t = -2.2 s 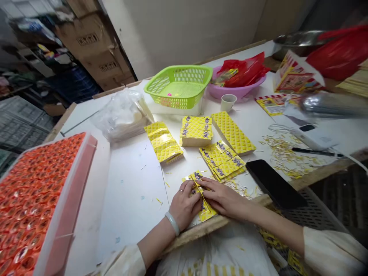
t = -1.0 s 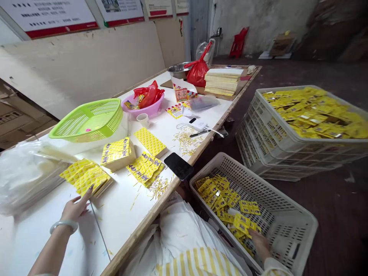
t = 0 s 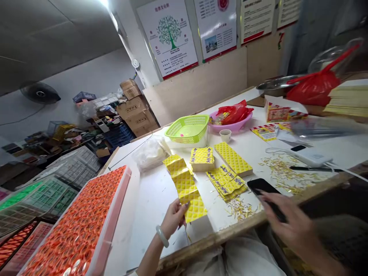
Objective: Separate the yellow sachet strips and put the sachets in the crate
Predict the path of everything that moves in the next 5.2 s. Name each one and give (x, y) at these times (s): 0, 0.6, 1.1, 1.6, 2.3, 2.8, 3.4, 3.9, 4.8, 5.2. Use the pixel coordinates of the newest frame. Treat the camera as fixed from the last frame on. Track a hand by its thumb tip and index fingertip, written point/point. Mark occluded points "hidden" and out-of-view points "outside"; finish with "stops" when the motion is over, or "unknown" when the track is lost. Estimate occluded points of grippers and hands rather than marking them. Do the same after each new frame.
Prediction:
long yellow strip: (186, 188) (199, 208) (199, 208) (199, 208) (199, 208) (199, 208) (199, 208) (200, 206) (201, 217) (198, 215)
yellow sheet with purple print: (227, 182) (227, 182) (225, 177) (217, 182) (215, 195) (215, 194) (216, 200) (232, 195) (211, 214) (210, 212)
left hand: (190, 203)/(190, 205) (189, 215)/(190, 221) (192, 204)/(192, 200) (211, 191)/(206, 200) (205, 191)/(198, 176) (219, 201)/(208, 181) (209, 198)/(216, 200) (196, 188)/(190, 186) (194, 194)/(197, 189) (191, 194)/(190, 198)
right hand: (265, 206)/(263, 196) (227, 182)/(235, 179) (238, 180)/(238, 184) (227, 189)/(232, 196) (224, 186)/(224, 171) (218, 195)/(217, 183) (219, 202)/(216, 192) (225, 188)/(232, 190) (201, 200)/(209, 208) (201, 198)/(209, 206)

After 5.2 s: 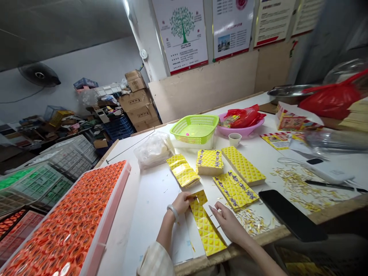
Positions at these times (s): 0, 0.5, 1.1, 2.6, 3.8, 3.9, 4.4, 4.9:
long yellow strip: (205, 223) (212, 218) (214, 219) (204, 217) (195, 218) (194, 219) (198, 218) (197, 221)
yellow sheet with purple print: (217, 221) (220, 218) (221, 217) (220, 204) (217, 206) (215, 205) (218, 203) (220, 205)
left hand: (198, 199)/(196, 203) (214, 227)/(209, 212) (215, 222)/(209, 213) (221, 221)/(217, 222) (219, 226)/(220, 230) (218, 226)/(219, 230) (214, 210)/(210, 202) (213, 211)/(215, 209)
right hand: (210, 206)/(218, 215) (215, 203)/(218, 211) (217, 203)/(220, 210) (216, 199)/(221, 203) (215, 206)/(223, 206) (214, 207)/(222, 209) (218, 206)/(224, 205) (218, 205)/(225, 205)

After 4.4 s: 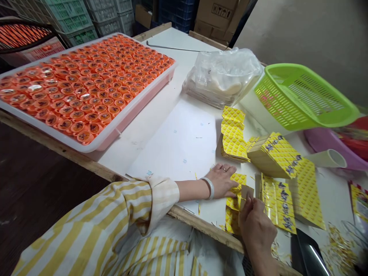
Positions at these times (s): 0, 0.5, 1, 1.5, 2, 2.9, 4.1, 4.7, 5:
long yellow strip: (234, 203) (235, 208) (232, 209) (232, 211) (233, 211) (235, 213) (237, 213) stops
yellow sheet with purple print: (247, 197) (249, 200) (243, 199) (240, 196) (245, 206) (244, 209) stops
left hand: (238, 198)/(237, 187) (237, 198)/(238, 197) (234, 196)/(230, 194) (234, 196)/(235, 192) (236, 198)/(236, 194) (239, 205)/(247, 193) (238, 209)/(251, 195) (236, 208)/(251, 195) (235, 207)/(250, 194)
right hand: (248, 200)/(251, 203) (249, 201)/(253, 205) (244, 195)/(248, 202) (240, 196)/(246, 203) (242, 205)/(247, 210) (247, 224)/(258, 222) (240, 223)/(247, 220) (253, 215)/(244, 206) (252, 215)/(244, 204)

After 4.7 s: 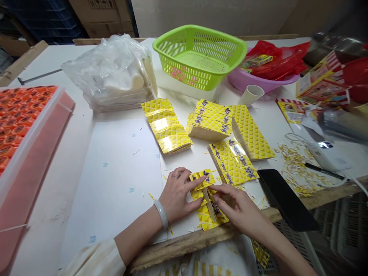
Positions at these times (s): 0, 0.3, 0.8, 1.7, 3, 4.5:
left hand: (202, 198)/(207, 176) (201, 197)/(206, 175) (200, 197)/(206, 176) (197, 196)/(206, 175) (196, 195)/(206, 176) (206, 202)/(206, 199)
right hand: (214, 196)/(208, 189) (215, 197)/(207, 189) (213, 196)/(207, 193) (211, 195)/(206, 192) (210, 198)/(207, 194) (215, 204)/(210, 204)

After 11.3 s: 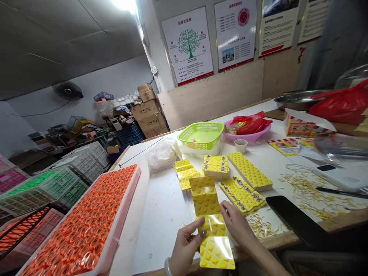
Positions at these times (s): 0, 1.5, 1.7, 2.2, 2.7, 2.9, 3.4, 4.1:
long yellow strip: (210, 221) (217, 235) (207, 228) (211, 217) stops
yellow sheet with purple print: (242, 193) (242, 193) (242, 193) (242, 193) (237, 187) (221, 193) (215, 204) (221, 206)
left hand: (205, 233)/(205, 220) (208, 220)/(214, 222) (195, 210)/(200, 215) (192, 207)/(185, 197) (200, 201)/(190, 187) (213, 193)/(198, 176) (204, 200)/(205, 183) (221, 206)/(226, 215)

